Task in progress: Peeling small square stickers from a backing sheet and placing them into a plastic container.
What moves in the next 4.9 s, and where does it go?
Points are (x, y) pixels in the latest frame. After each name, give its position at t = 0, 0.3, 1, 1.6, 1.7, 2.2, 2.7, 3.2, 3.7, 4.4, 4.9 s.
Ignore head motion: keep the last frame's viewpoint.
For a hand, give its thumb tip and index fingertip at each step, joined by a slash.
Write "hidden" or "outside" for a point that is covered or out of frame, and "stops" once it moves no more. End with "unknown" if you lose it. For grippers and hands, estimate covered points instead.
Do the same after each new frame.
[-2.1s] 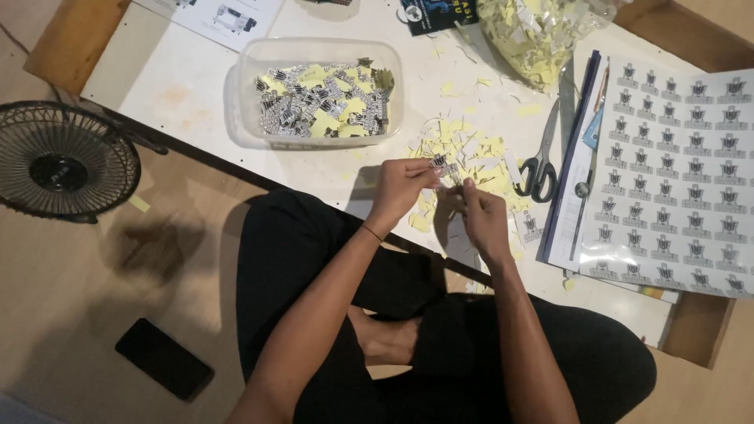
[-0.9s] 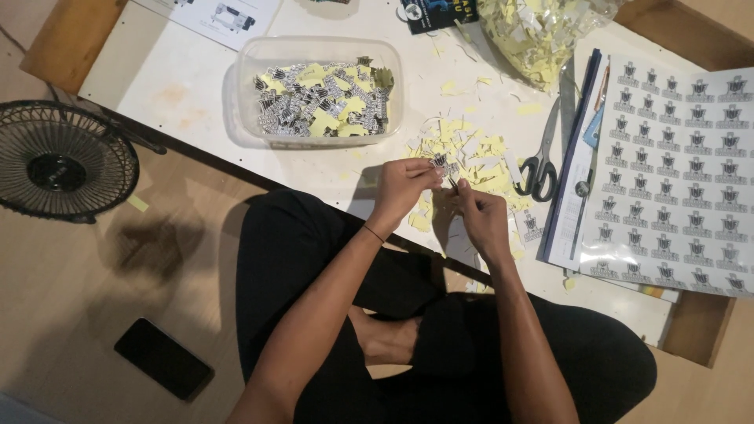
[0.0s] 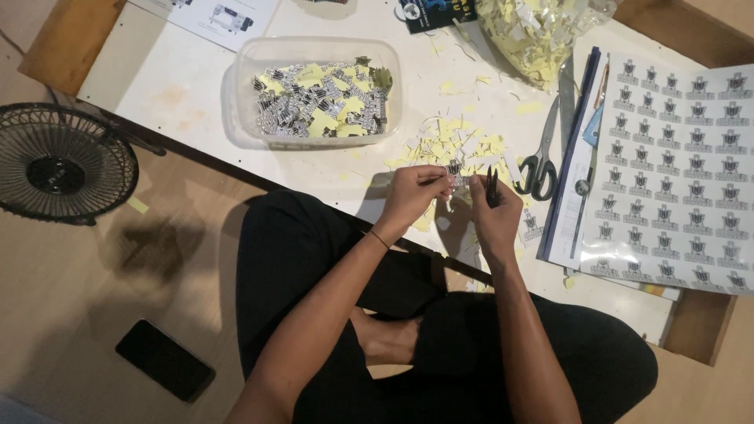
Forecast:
small black thread snips: (491, 188) (497, 190) (506, 191) (489, 193) (486, 194) (454, 191) (450, 191) (455, 191) (451, 192) (450, 194) (445, 199)
small black-and-white logo sticker: (457, 175) (460, 177) (471, 180) (458, 175) (452, 176) (443, 167) (444, 169) (441, 166) (447, 170) stops
left hand: (449, 181)/(449, 176) (450, 185)/(451, 180) (458, 191)/(457, 176) (452, 181)/(452, 169) (455, 187)/(451, 169) (443, 176)/(438, 161) (441, 177)/(442, 163) (439, 175)/(435, 162) (441, 178)/(436, 171) stops
right hand: (472, 179)/(468, 186) (482, 177)/(474, 177) (482, 179)/(479, 185) (465, 186)/(466, 191) (462, 186)/(464, 193) (459, 188)/(449, 216) (454, 189)/(463, 229) (459, 183)/(462, 227) (452, 188)/(457, 231) (451, 190)/(459, 231) (450, 199)/(439, 216)

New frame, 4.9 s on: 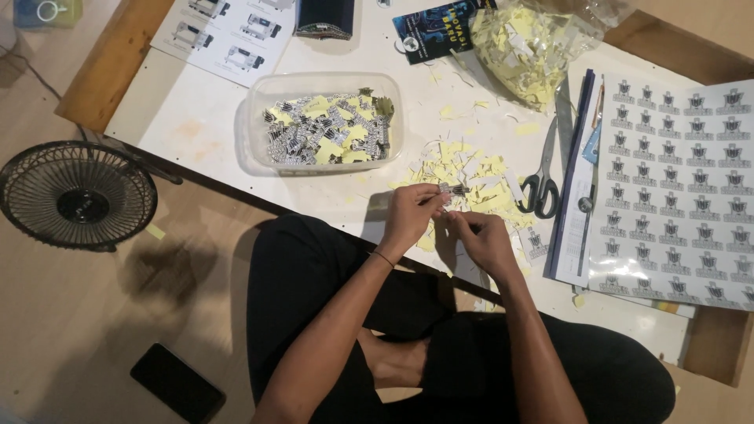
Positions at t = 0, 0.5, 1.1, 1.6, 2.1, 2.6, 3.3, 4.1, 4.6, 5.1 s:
small black thread snips: (451, 216) (453, 209) (452, 205) (461, 205) (474, 213) (475, 215) (478, 216) (485, 214) (480, 215) (490, 214)
right hand: (455, 215)/(446, 232) (458, 200)/(461, 242) (456, 200)/(466, 245) (463, 198)/(455, 237) (457, 208)/(457, 200) (456, 210)/(458, 201) (458, 209)/(457, 200) (470, 208)/(468, 199) (460, 209)/(464, 200) (475, 210)/(469, 198)

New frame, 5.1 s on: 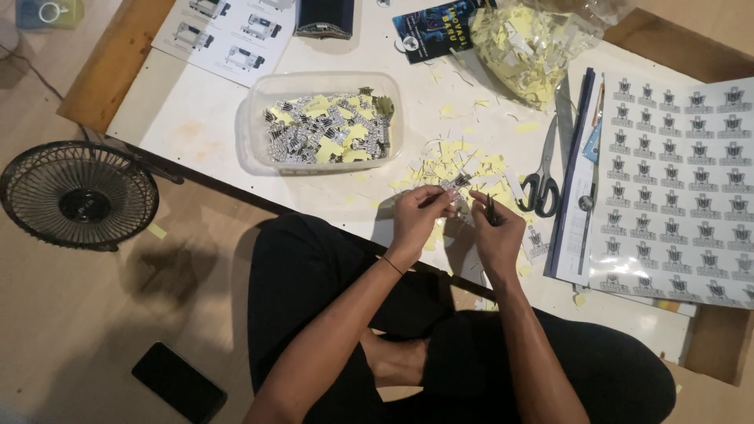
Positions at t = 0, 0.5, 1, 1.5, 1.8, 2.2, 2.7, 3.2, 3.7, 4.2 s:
small black thread snips: (491, 212) (493, 212) (525, 204) (418, 125) (473, 168) (507, 192) (540, 216) (539, 215) (512, 222) (516, 225)
small black-and-white logo sticker: (456, 184) (457, 183) (487, 195) (392, 137) hidden hidden hidden hidden hidden hidden
small black-and-white logo sticker: (536, 241) (536, 241) (536, 241) (536, 241) (536, 241) (536, 241) (532, 228) (522, 220) (493, 211) (491, 218)
left hand: (454, 192)/(450, 197) (455, 192)/(449, 196) (458, 200)/(461, 202) (454, 210)/(461, 204) (459, 198)/(457, 196) (441, 207)/(440, 212) (447, 221)/(456, 223) (457, 212)/(471, 196) (475, 206)/(472, 197) (484, 225)/(484, 211)
right hand: (476, 209)/(470, 196) (474, 202)/(466, 204) (489, 196)/(498, 195) (397, 138)/(404, 119) (453, 162)/(451, 150) (522, 238)/(539, 221) (521, 225)/(529, 214) (508, 216)/(515, 215) (487, 216)/(491, 211) (497, 215)/(492, 217)

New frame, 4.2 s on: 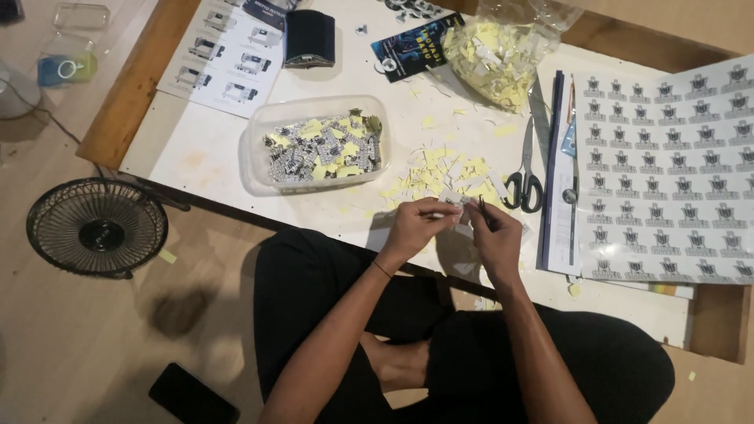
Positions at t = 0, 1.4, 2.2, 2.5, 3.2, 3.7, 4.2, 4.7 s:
small black thread snips: (488, 216) (452, 212) (453, 213) (451, 213) (453, 214) (455, 215) (456, 214) (460, 210)
small black-and-white logo sticker: (455, 205) (429, 198) (429, 199) (427, 199) (427, 199) (427, 200) (430, 200) (434, 206)
left hand: (459, 218)/(458, 205) (444, 207)/(442, 186) (450, 210)/(445, 190) (449, 209)/(445, 187) (449, 209)/(445, 188) (451, 211)/(446, 190) (453, 213)/(449, 192) (457, 217)/(452, 189)
right hand: (470, 208)/(466, 210) (457, 221)/(444, 236) (458, 217)/(449, 240) (458, 214)/(451, 241) (459, 219)/(450, 242) (462, 222)/(447, 229) (461, 222)/(448, 214) (466, 216)/(452, 236)

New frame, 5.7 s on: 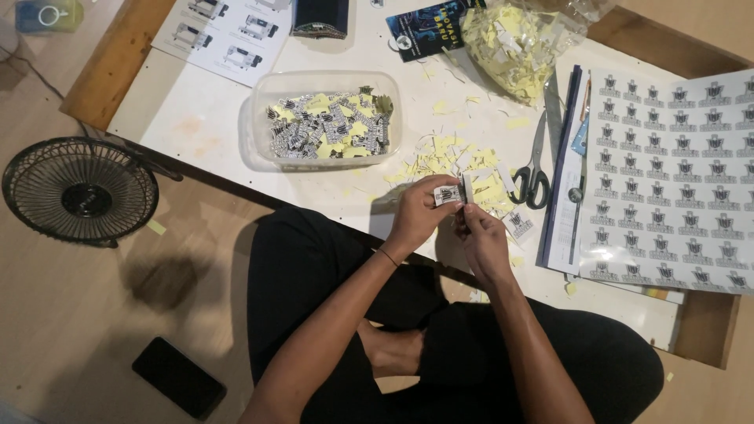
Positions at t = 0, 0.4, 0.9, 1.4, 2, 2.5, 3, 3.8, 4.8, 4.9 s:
small black thread snips: (463, 197) (464, 196) (463, 195) (484, 191) (481, 197) (474, 198) (457, 199) stops
small black-and-white logo sticker: (448, 194) (449, 195) (448, 194) (450, 196) (448, 205) (447, 189) (437, 184) stops
left hand: (459, 204)/(457, 180) (461, 206)/(458, 183) (461, 206)/(457, 183) (463, 205)/(457, 182) (453, 212)/(447, 162) (456, 200)/(448, 175) (443, 190)/(434, 197) (453, 191)/(427, 206) (450, 196)/(442, 190) (452, 195)/(443, 189)
right hand: (467, 202)/(456, 220) (468, 203)/(457, 220) (466, 202)/(457, 219) (472, 201)/(466, 201) (465, 206)/(466, 205) (460, 210)/(458, 209) (470, 207)/(445, 209) stops

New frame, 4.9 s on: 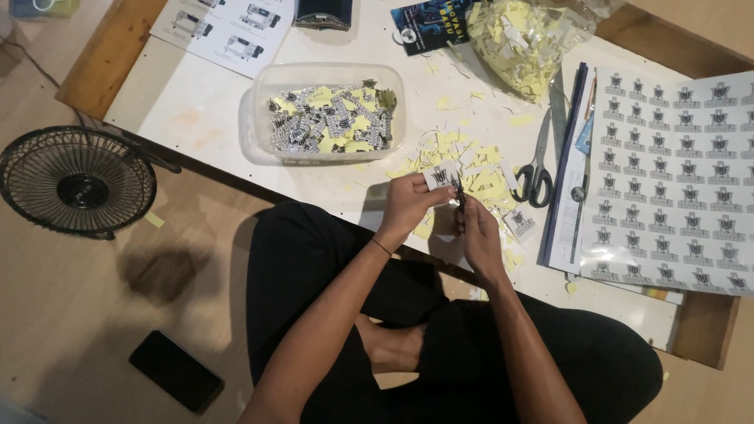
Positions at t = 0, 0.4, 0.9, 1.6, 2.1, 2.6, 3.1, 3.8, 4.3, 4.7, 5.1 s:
small black-and-white logo sticker: (441, 177) (441, 178) (441, 177) (438, 179) (438, 179) (442, 183) (445, 188) (451, 190) (439, 184) (435, 180) (433, 178)

